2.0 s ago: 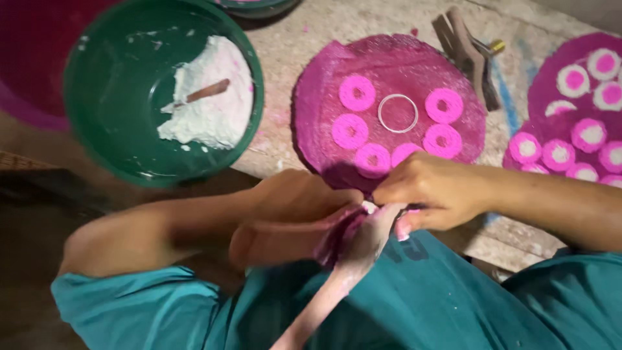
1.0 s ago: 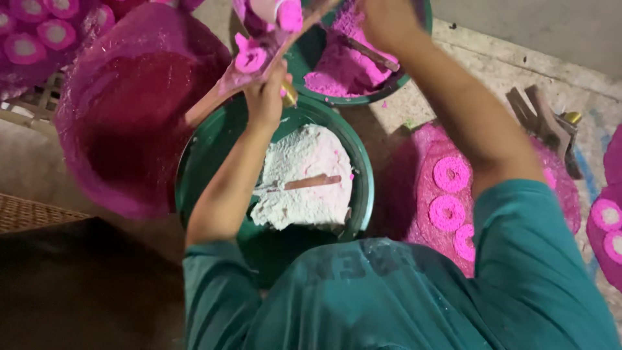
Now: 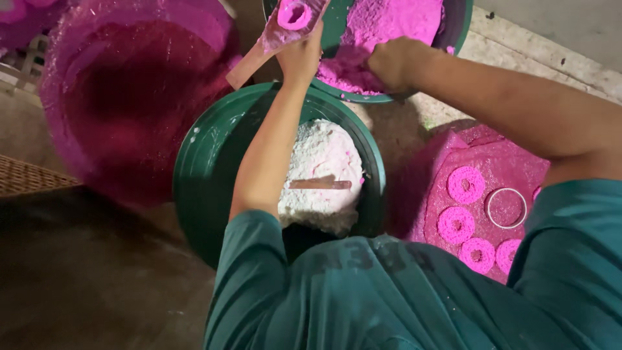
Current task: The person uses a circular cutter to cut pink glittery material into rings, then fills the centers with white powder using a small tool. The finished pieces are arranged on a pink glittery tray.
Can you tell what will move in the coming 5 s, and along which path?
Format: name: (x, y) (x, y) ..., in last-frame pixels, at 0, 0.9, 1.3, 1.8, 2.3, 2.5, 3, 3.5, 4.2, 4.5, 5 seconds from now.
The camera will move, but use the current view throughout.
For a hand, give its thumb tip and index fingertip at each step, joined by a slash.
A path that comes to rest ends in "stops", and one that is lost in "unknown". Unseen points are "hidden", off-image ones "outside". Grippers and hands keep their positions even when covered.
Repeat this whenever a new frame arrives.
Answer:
wooden hinged press with brass cylinder: (290, 24) (338, 96) (341, 118) (310, 87) (314, 78) (315, 73) (336, 127) (336, 123) (296, 74) stops
wooden-handled spatula coated in pink dough: (367, 66) (444, 82) (442, 128) (411, 110) (381, 106) (366, 125) (430, 144) (435, 139) (363, 125) (357, 111) (401, 55)
left hand: (319, 22)/(317, 31) (352, 117)/(345, 95) (348, 123)/(353, 105) (332, 100)/(322, 75) (346, 101)/(345, 74) (334, 85)/(330, 51) (350, 138)/(358, 106) (357, 144)/(355, 127) (316, 83)/(303, 55) (325, 79)/(307, 44) (323, 92)/(327, 92)
right hand: (382, 80)/(388, 74) (401, 118)/(397, 108) (453, 144)/(434, 132) (431, 134)/(418, 104) (395, 133)/(389, 106) (387, 147)/(378, 126) (384, 155)/(383, 138) (389, 154)/(390, 141) (385, 151)/(374, 129) (376, 135)/(368, 111) (409, 52)/(412, 45)

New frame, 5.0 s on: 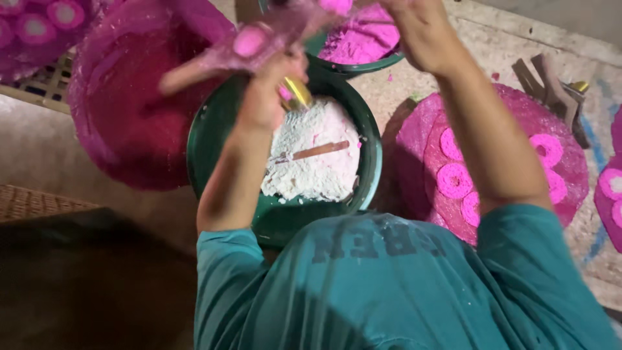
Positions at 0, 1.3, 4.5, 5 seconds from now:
wooden hinged press with brass cylinder: (267, 44) outside outside outside
thin white ring cutter: (500, 160) (500, 160) (541, 161) (563, 162)
left hand: (294, 63)/(299, 64) (520, 147)/(523, 123) (563, 142)/(550, 124) (561, 185)/(568, 132)
right hand: (379, 12)/(383, 6) outside outside outside

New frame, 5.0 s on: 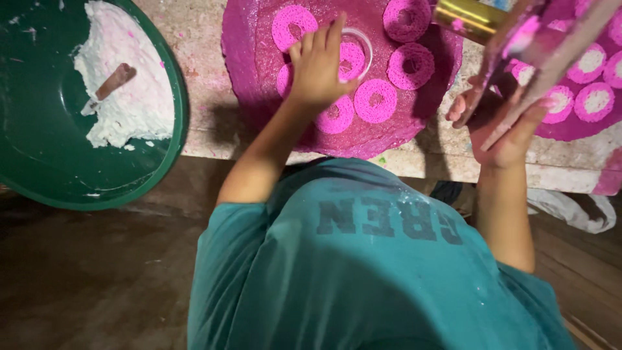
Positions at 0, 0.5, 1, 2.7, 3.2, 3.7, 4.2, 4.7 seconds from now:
wooden hinged press with brass cylinder: (530, 58) (559, 97) (517, 40) outside outside outside outside (471, 22)
thin white ring cutter: (350, 54) (315, 36) (315, 36) (315, 36) (315, 36) (315, 36) (328, 28) (322, 27)
round tray covered in pink glittery sheet: (342, 56) (351, 60) (362, 61) (372, 66) stops
left hand: (356, 82)/(339, 15) outside (310, 87)/(273, 33) unknown
right hand: (558, 111)/(490, 81) (560, 164)/(497, 125) (534, 100)/(472, 68) (354, 7)/(384, 46) (347, 6)/(366, 34) outside/(391, 8) outside/(415, 4) (492, 56)/(447, 66)

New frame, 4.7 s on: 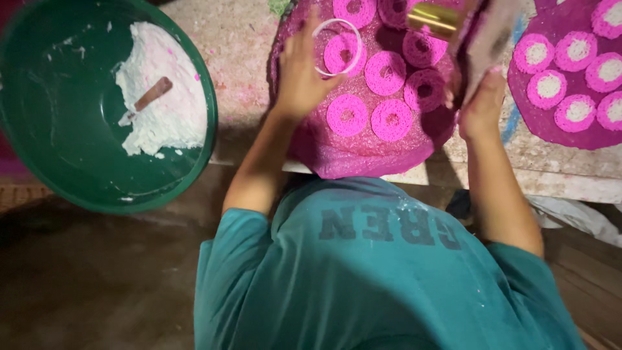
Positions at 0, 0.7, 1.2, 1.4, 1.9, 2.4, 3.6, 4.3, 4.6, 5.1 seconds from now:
wooden hinged press with brass cylinder: (481, 39) (537, 72) (567, 66) (577, 64) (579, 66) (395, 144) outside outside outside outside
thin white ring cutter: (336, 47) (326, 94) (341, 91) (331, 56) (329, 27) (343, 45) stops
left hand: (344, 82)/(309, 10) (321, 98)/(294, 60) (324, 85)/(317, 81) (309, 58)/(305, 58) (315, 27)/(307, 27) (429, 191)/(444, 146) (76, 4)/(89, 6) outside outside outside
right hand: (502, 71)/(458, 80) (550, 122)/(505, 106) (574, 121)/(524, 109) (576, 123)/(530, 109) (576, 127)/(529, 107) (463, 179)/(467, 139) outside outside outside outside

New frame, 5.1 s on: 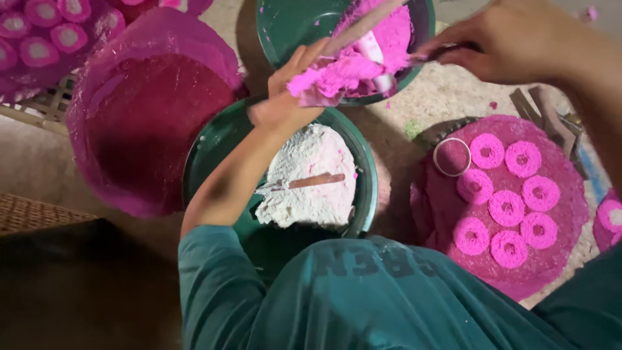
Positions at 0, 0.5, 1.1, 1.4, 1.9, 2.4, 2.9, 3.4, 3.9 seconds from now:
wooden hinged press with brass cylinder: (326, 73) (302, 95) (307, 68) (291, 56) (280, 39) (373, 102) (440, 205) outside outside
wooden-handled spatula coated in pink dough: (423, 56) (407, 87) (381, 64) (363, 109) (380, 78) (407, 79) (454, 79) hidden hidden
round tray covered in pink glittery sheet: (501, 204) (501, 204) (501, 204) (501, 204) (501, 204) (501, 204) (501, 204) (501, 204) (550, 188)
left hand: (341, 89)/(330, 50) (322, 95)/(315, 65) (325, 72)/(312, 46) (313, 65)/(299, 33) (296, 46)/(277, 23) (369, 130)/(380, 134) (439, 213)/(437, 189) (543, 175)/(551, 151) (448, 157)/(448, 148)
right hand: (450, 65)/(427, 55) (448, 99)/(410, 80) (400, 91)/(377, 55) (385, 135)/(372, 115) (399, 103)/(387, 83) (392, 68)/(388, 52) (487, 230)/(504, 222) outside/(621, 213) outside

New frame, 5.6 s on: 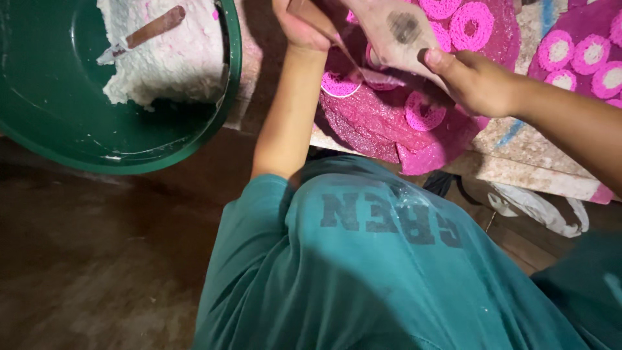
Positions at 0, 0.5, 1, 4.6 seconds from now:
wooden hinged press with brass cylinder: (384, 34) (367, 37) (460, 23) outside
right hand: (431, 54)/(448, 93) (408, 60)/(400, 93) (498, 31)/(468, 44) (481, 2)/(483, 26)

